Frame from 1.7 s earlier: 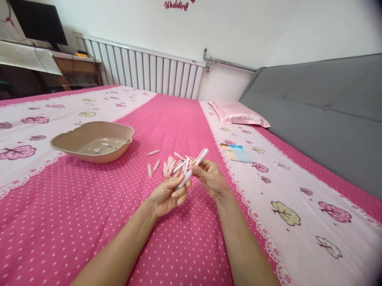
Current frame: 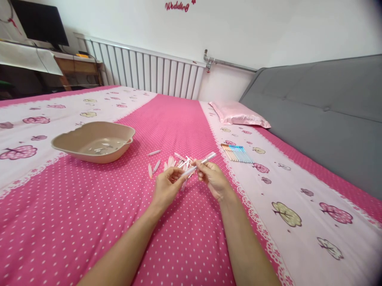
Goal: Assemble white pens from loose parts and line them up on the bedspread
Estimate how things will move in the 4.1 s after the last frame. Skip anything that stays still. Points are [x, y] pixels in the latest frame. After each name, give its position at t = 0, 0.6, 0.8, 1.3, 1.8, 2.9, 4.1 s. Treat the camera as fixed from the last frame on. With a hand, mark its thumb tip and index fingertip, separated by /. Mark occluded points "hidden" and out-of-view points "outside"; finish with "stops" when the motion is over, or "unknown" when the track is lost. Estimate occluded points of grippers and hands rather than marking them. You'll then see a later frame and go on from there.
left hand: [189, 175]/[186, 174] [189, 174]/[185, 174] [181, 167]/[183, 183] [185, 171]/[185, 177] [191, 175]/[185, 170] [179, 167]/[181, 179] [174, 171]/[173, 167]
right hand: [197, 161]/[192, 164] [199, 160]/[194, 163] [198, 159]/[194, 163] [199, 158]/[194, 161] [198, 158]/[194, 161] [204, 156]/[201, 157] [216, 175]/[216, 173]

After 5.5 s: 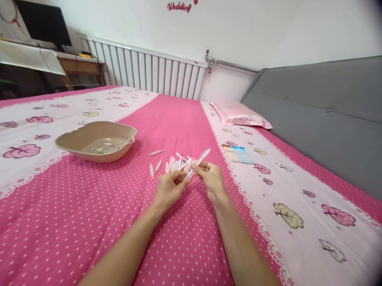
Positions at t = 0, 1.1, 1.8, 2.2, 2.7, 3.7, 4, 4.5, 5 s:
white pen: [197, 164] [199, 162] [199, 162] [199, 162] [199, 162] [199, 162] [214, 159] [200, 161] hidden
left hand: [192, 179]/[190, 177] [181, 167]/[184, 180] [180, 166]/[185, 178] [187, 171]/[187, 180] [189, 173]/[185, 170] [179, 166]/[180, 178] [175, 165]/[175, 174] [187, 173]/[183, 176] [172, 167]/[168, 163]
right hand: [190, 165]/[196, 165] [199, 161]/[200, 156] [198, 161]/[199, 156] [198, 161]/[199, 156] [198, 161]/[199, 156] [203, 157]/[202, 158] [214, 156]/[217, 159] [199, 160]/[198, 159] [200, 167]/[200, 163]

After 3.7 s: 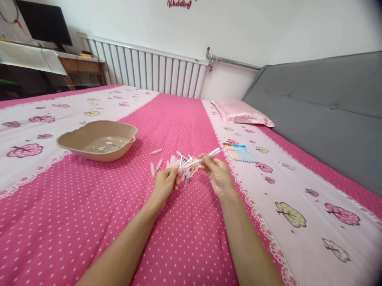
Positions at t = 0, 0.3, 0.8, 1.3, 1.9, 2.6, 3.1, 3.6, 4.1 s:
white pen: [200, 160] [214, 158] [201, 159] hidden hidden hidden hidden hidden hidden
white pen: hidden [213, 172] hidden hidden [212, 167] [197, 164] [198, 165] [197, 169] [194, 161]
left hand: [180, 165]/[181, 177] [175, 164]/[175, 172] [188, 171]/[184, 174] [173, 165]/[169, 161] [184, 170]/[181, 166] [191, 178]/[189, 179] [193, 179]/[193, 184] [190, 178]/[194, 183] [188, 174]/[186, 173]
right hand: [204, 156]/[203, 156] [215, 154]/[218, 157] [200, 158]/[199, 157] [201, 165]/[200, 161] [208, 166]/[209, 167] [191, 164]/[193, 165] [194, 166]/[193, 165] [196, 167]/[194, 166] [192, 161]/[191, 164]

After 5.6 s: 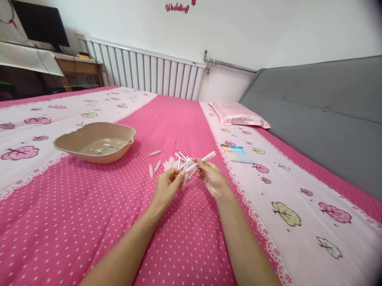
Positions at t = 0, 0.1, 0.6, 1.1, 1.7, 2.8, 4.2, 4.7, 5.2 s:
bunch of peach and blue pens: [230, 153] [230, 153] [230, 153] [230, 153] [230, 153] [230, 153] [230, 153] [226, 149] [221, 148]
left hand: [187, 173]/[185, 177] [183, 169]/[185, 180] [186, 172]/[183, 174] [189, 175]/[183, 171] [188, 173]/[185, 173] [183, 171]/[183, 181] [174, 171]/[174, 170] [175, 173]/[176, 173] [175, 173]/[176, 173]
right hand: [197, 160]/[194, 160] [197, 160]/[194, 160] [198, 159]/[194, 160] [197, 159]/[194, 160] [198, 159]/[194, 160] [202, 157]/[201, 159] [229, 158]/[241, 156] [225, 157]/[234, 156] unknown

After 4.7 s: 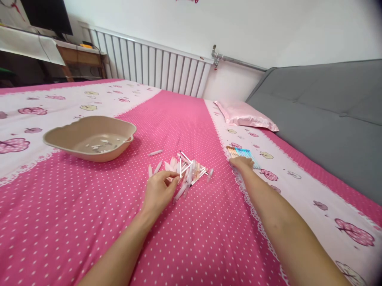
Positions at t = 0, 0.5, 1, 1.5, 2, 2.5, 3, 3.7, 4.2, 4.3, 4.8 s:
bunch of peach and blue pens: [235, 153] [231, 152] [224, 149] [149, 180] [161, 190] hidden hidden [154, 185] [173, 189] [169, 184] [177, 182]
peach pen with brown cap: hidden hidden hidden hidden hidden hidden [212, 164] [178, 182] [195, 185] [202, 176] [202, 176]
left hand: [178, 178]/[178, 177] [177, 177]/[178, 178] [175, 176]/[176, 176] [173, 177]/[174, 173] [172, 178]/[174, 174] [189, 194]/[188, 171] [184, 182]/[183, 172] [183, 176]/[180, 185] [195, 186]/[189, 192] [191, 183]/[185, 185] [190, 184]/[187, 180]

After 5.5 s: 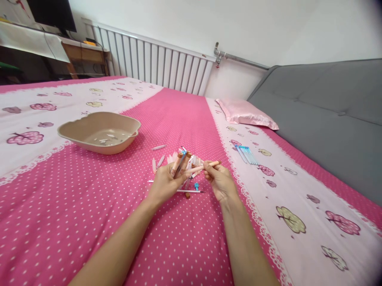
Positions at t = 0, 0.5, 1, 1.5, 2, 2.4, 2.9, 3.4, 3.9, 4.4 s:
bunch of peach and blue pens: [180, 164] [164, 161] [161, 159] [153, 160] [155, 161] [156, 160] [155, 161] [149, 160] [149, 156] [162, 159]
peach pen with brown cap: [201, 168] [194, 165] [181, 170] [181, 170] [187, 171] [184, 168] [190, 168] [192, 168] [174, 159] hidden
left hand: [190, 174]/[189, 171] [184, 165]/[182, 162] [176, 160]/[176, 155] [173, 159]/[170, 161] [175, 159]/[169, 164] [178, 160]/[173, 158] [175, 157]/[168, 163] [169, 156]/[163, 162] [172, 156]/[167, 154] [180, 164]/[174, 159]
right hand: [202, 162]/[206, 162] [200, 163]/[200, 164] [186, 176]/[181, 185] [181, 173]/[180, 181] [190, 173]/[188, 172] [190, 167]/[187, 179] [193, 170]/[193, 168] [201, 173]/[202, 170] [194, 171]/[190, 167] unknown

